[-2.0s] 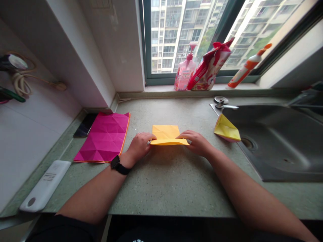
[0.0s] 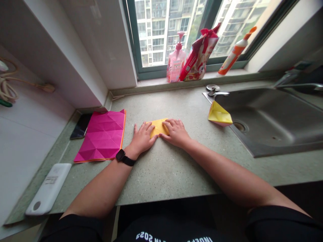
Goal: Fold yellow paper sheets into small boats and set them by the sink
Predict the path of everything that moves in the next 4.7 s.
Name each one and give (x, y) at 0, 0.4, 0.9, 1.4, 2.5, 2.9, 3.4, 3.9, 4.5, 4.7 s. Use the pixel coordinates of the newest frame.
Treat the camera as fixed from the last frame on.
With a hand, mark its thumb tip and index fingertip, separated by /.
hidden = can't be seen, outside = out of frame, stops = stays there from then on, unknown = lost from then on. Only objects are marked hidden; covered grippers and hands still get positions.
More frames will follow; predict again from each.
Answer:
golden-yellow origami paper sheet: (159, 128) (160, 127) (160, 129) (157, 129) (160, 131) (150, 114) (153, 127) (155, 126) stops
left hand: (156, 136)/(156, 128) (156, 136)/(155, 128) (157, 135)/(155, 130) (152, 136)/(148, 126) (148, 131)/(147, 125) (138, 121)/(137, 120) (158, 141)/(161, 138) (155, 140)/(155, 141) (156, 141)/(158, 134) (156, 141)/(160, 135)
right hand: (159, 134)/(161, 125) (169, 131)/(165, 121) (165, 129)/(162, 124) (162, 135)/(160, 128) (166, 136)/(162, 128) (174, 125)/(176, 108) (168, 136)/(163, 138) (172, 134)/(166, 135) (170, 129)/(166, 124) (168, 129)/(165, 123)

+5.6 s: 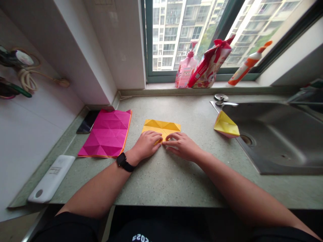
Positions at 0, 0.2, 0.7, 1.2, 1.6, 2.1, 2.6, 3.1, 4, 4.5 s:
left hand: (161, 144)/(163, 141) (160, 144)/(163, 140) (160, 145)/(167, 142) (159, 144)/(169, 140) (163, 146)/(167, 144) (161, 149)/(158, 150) (159, 147)/(161, 142) (161, 142)/(159, 144) (157, 137)/(157, 137) (160, 142)/(162, 137)
right hand: (167, 148)/(162, 145) (167, 147)/(162, 145) (176, 137)/(174, 138) (180, 130)/(176, 130) (171, 141)/(169, 143) (171, 140)/(169, 143) (177, 135)/(177, 138) (174, 138)/(170, 137) (171, 145)/(166, 144) (171, 145)/(166, 145)

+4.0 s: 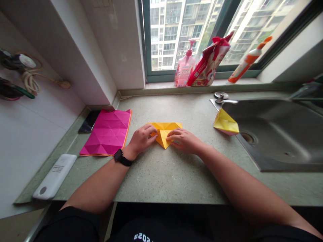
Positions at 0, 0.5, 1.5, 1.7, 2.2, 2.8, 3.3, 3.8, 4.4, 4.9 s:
golden-yellow origami paper sheet: (165, 133) (164, 133) (166, 131) (166, 131) (165, 131) (166, 131) (166, 131) (166, 131) (165, 130) (164, 142)
left hand: (156, 136)/(156, 135) (160, 141)/(161, 136) (164, 148)/(165, 148) (164, 150)/(165, 149) (157, 141)/(158, 141) (149, 134)/(149, 130) (165, 150)/(170, 147) (166, 152)/(169, 149) (161, 144)/(160, 144) (156, 137)/(155, 133)
right hand: (171, 143)/(165, 143) (170, 143)/(166, 143) (167, 141)/(165, 141) (166, 142)/(166, 141) (166, 142)/(166, 140) (166, 142)/(166, 141) (169, 138)/(165, 141) (175, 139)/(164, 136) (169, 138)/(165, 136) (168, 145)/(163, 143)

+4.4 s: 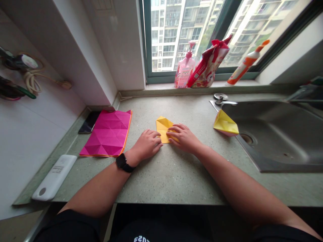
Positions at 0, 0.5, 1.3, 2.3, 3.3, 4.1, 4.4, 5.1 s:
golden-yellow origami paper sheet: (166, 131) (164, 143) (161, 142) (164, 137) (164, 141) (166, 140) (168, 140) (170, 139)
left hand: (162, 145)/(160, 145) (156, 137)/(155, 134) (158, 139)/(160, 138) (158, 143)/(161, 142) (156, 139)/(162, 134) (162, 147)/(167, 145) (161, 148)/(166, 146) (162, 148)/(169, 143)
right hand: (169, 139)/(165, 136) (168, 146)/(163, 144) (172, 147)/(161, 143) (173, 142)/(167, 142) (171, 139)/(165, 133) (172, 141)/(170, 129) (180, 141)/(178, 128) (179, 130)/(175, 128)

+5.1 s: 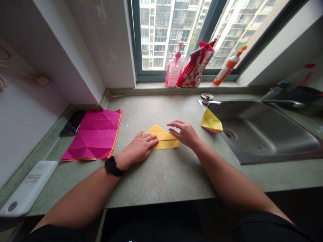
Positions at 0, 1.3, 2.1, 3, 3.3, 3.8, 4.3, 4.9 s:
golden-yellow origami paper sheet: (160, 138) (155, 138) (159, 138) (159, 136) (157, 132) (158, 131) (159, 138) (161, 130)
left hand: (153, 147)/(160, 142) (141, 144)/(139, 146) (152, 150)/(153, 147) (151, 139)/(150, 125) (151, 137)/(143, 119) (152, 134)/(148, 133) (153, 137)/(149, 138) (153, 138)/(154, 128)
right hand: (170, 129)/(166, 127) (160, 143)/(156, 143) (171, 140)/(172, 142) (171, 132)/(170, 132) (171, 131)/(170, 133) (171, 130)/(168, 125) (169, 137)/(166, 136) (167, 136)/(164, 136)

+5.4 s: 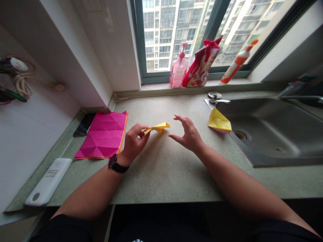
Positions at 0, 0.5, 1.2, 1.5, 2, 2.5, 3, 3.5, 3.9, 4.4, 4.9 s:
golden-yellow origami paper sheet: (157, 128) (158, 123) (163, 132) (162, 134) (163, 134) (161, 134) (161, 135) stops
left hand: (151, 131)/(150, 130) (144, 123)/(140, 123) (142, 132)/(145, 134) (143, 133)/(149, 132) (154, 144)/(154, 144) (155, 145)/(155, 140) (152, 139)/(156, 129) (151, 138)/(156, 133) (159, 146)/(163, 145) (161, 148)/(165, 144) (160, 148)/(164, 146)
right hand: (168, 136)/(173, 115) (172, 133)/(169, 130) (182, 128)/(175, 130) (181, 131)/(173, 133) (180, 127)/(174, 127) (171, 139)/(166, 140) (171, 139)/(163, 134) (172, 137)/(164, 133) (170, 137)/(168, 140) (165, 140)/(165, 139) (173, 139)/(170, 127)

